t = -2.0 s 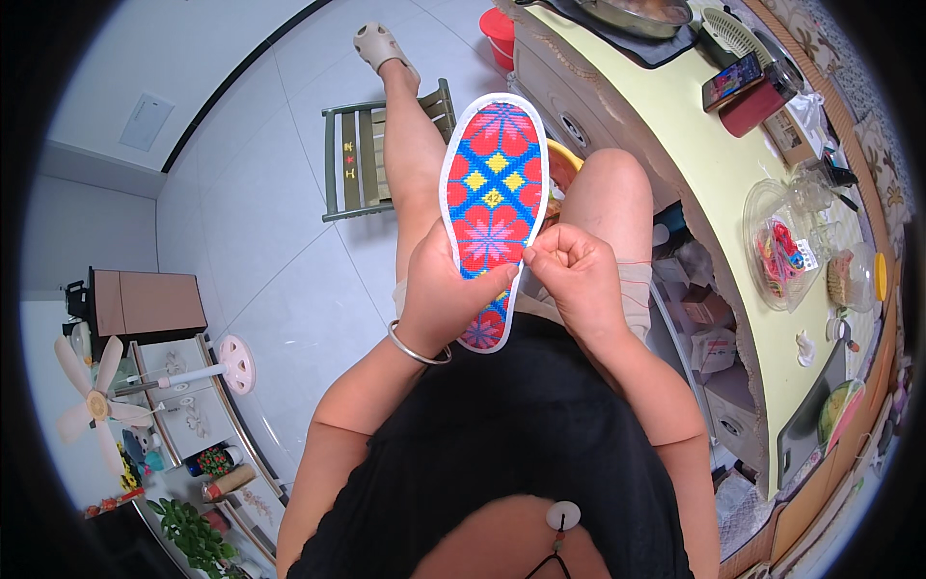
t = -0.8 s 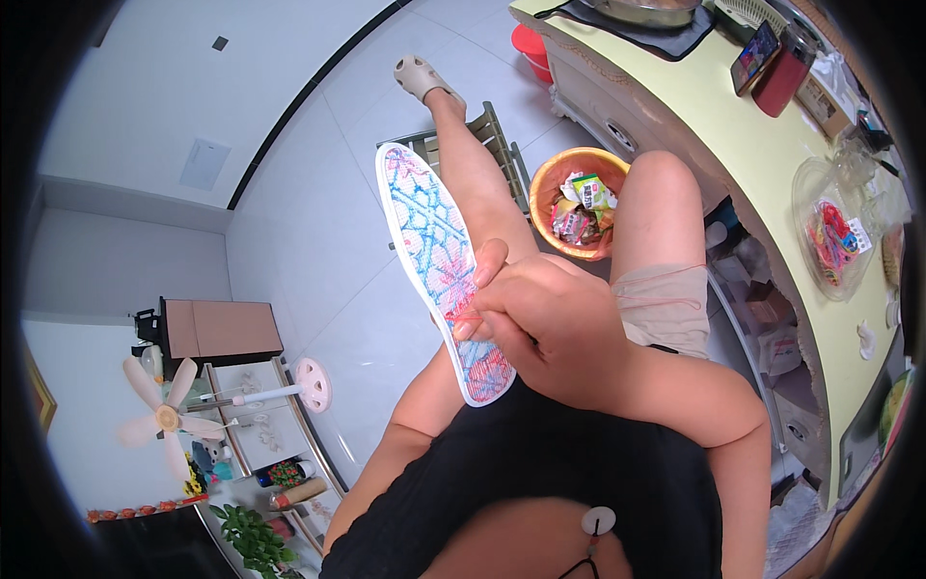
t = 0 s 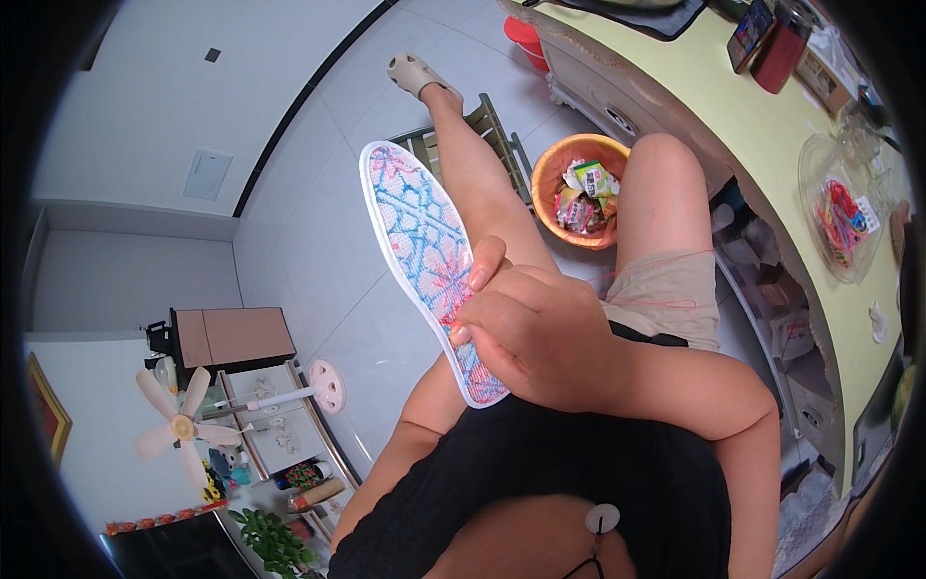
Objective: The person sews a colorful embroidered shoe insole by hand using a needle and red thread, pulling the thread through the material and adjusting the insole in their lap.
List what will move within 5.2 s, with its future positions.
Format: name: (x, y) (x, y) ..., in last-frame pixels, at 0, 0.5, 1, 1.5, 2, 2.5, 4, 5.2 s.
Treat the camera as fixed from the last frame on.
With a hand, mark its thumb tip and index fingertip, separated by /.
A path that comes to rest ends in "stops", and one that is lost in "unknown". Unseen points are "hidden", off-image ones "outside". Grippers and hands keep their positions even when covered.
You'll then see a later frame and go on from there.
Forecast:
colorful embroidered insole: (431, 269) (435, 269) (439, 268) (508, 245) (529, 251) (529, 253) (438, 276) (520, 261)
sewing needle with red thread: (450, 320) (449, 320) (453, 320) (558, 289) (590, 296) (589, 298) (443, 322) (575, 307)
left hand: (469, 319)/(492, 278) (476, 325)/(497, 282) (477, 320)/(497, 278) (537, 302)/(536, 239) (563, 307)/(555, 248) (560, 314)/(551, 246) (479, 335)/(495, 301) (546, 324)/(545, 257)
right hand: (486, 327)/(473, 318) (490, 323)/(477, 317) (488, 320)/(477, 317) (571, 287)/(564, 286) (598, 293)/(583, 288) (599, 297)/(583, 287) (478, 330)/(463, 321) (587, 305)/(570, 299)

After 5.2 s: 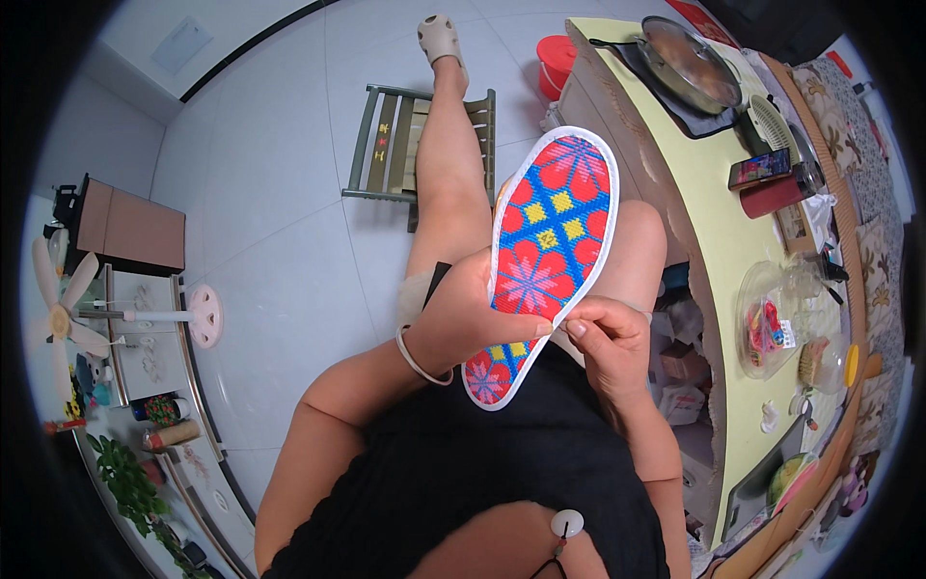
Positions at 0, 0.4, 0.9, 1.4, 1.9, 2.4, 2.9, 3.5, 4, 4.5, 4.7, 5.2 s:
colorful embroidered insole: (538, 263) (538, 267) (543, 270) (547, 270) (555, 273) (533, 261) (422, 182) (482, 215) (508, 230) (510, 234) stops
sewing needle with red thread: (563, 323) (562, 326) hidden hidden hidden (558, 294) (742, 313) (675, 294) (556, 278) stops
left hand: (551, 331)/(556, 269) (548, 332)/(555, 276) (549, 339)/(559, 279) (555, 336)/(549, 284) (560, 339)/(555, 282) (543, 320)/(545, 275) (439, 212)/(432, 202) (508, 259)/(503, 234) (535, 289)/(520, 246) (534, 291)/(521, 256) (532, 291)/(521, 260) (525, 277)/(518, 253)
right hand: (573, 324)/(562, 314) (574, 326)/(562, 318) (568, 324)/(564, 321) (566, 310)/(562, 285) (554, 308)/(553, 276) (574, 305)/(588, 278) (788, 328)/(788, 343) (699, 298)/(706, 286) (567, 294)/(573, 279) (568, 300)/(575, 284) (563, 299)/(570, 287) (561, 293)/(569, 289)

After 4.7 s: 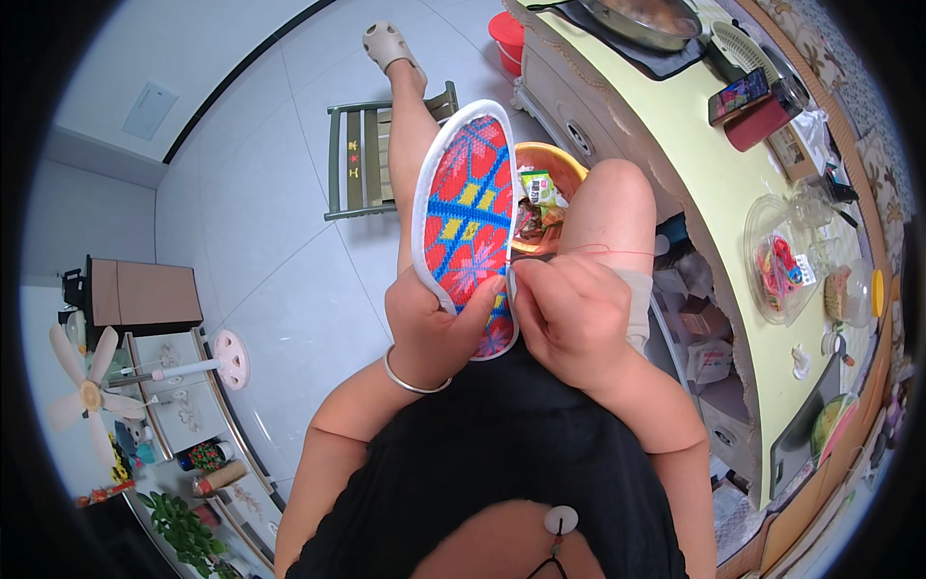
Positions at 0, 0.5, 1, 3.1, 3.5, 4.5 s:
colorful embroidered insole: (467, 236) (461, 233) (539, 279) (429, 255) (411, 256) (412, 256)
sewing needle with red thread: (509, 265) (508, 266) hidden (479, 296) (435, 306) (433, 306)
left hand: (495, 282)/(476, 253) (483, 269)/(470, 246) (498, 287)/(491, 269) (435, 280)/(442, 273) (437, 272)/(440, 285) (434, 278)/(446, 286)
right hand: (527, 285)/(527, 271) (524, 279)/(528, 273) (525, 287)/(535, 283) (513, 298)/(504, 293) (469, 318)/(455, 314) (466, 317)/(455, 312)

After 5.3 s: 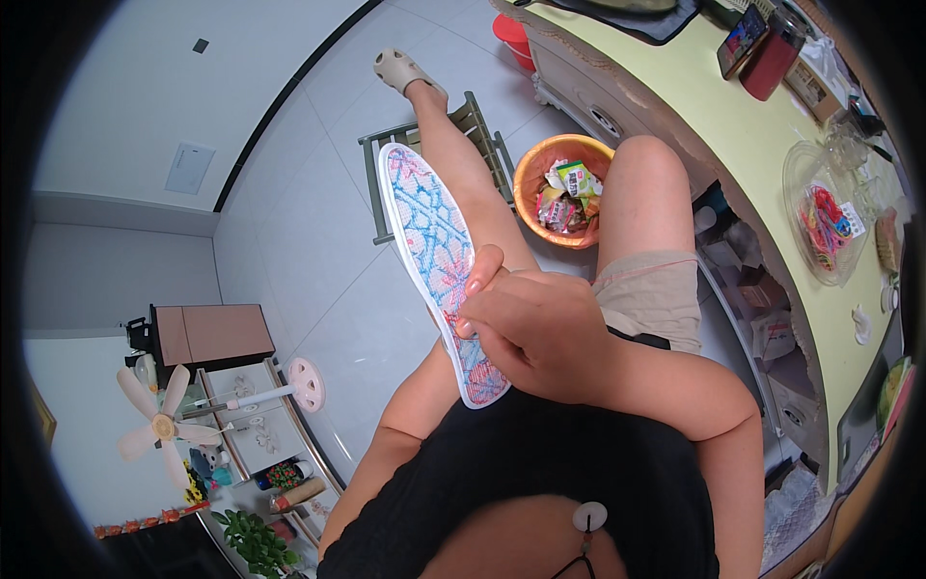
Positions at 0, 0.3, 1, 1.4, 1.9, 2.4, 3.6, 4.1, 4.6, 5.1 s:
colorful embroidered insole: (440, 271) (443, 269) (536, 254) (535, 256) (519, 253) (398, 220) (491, 223) (491, 222) (508, 227) (525, 233)
sewing needle with red thread: (456, 314) (460, 312) hidden hidden (549, 268) (868, 238) (539, 259) stops
left hand: (455, 291)/(474, 293) (452, 289)/(474, 291) (551, 295)/(547, 256) (549, 301)/(543, 254) (539, 292)/(535, 263) (410, 240)/(402, 238) (524, 272)/(518, 249) (525, 275)/(516, 251) unknown
right hand: (490, 320)/(475, 314) (494, 317)/(478, 314) (581, 287)/(577, 282) (575, 285)/(572, 281) (577, 284)/(570, 267) (894, 272)/(901, 263) (559, 274)/(557, 258) (560, 274)/(559, 258) (563, 274)/(560, 262) (561, 274)/(555, 266)

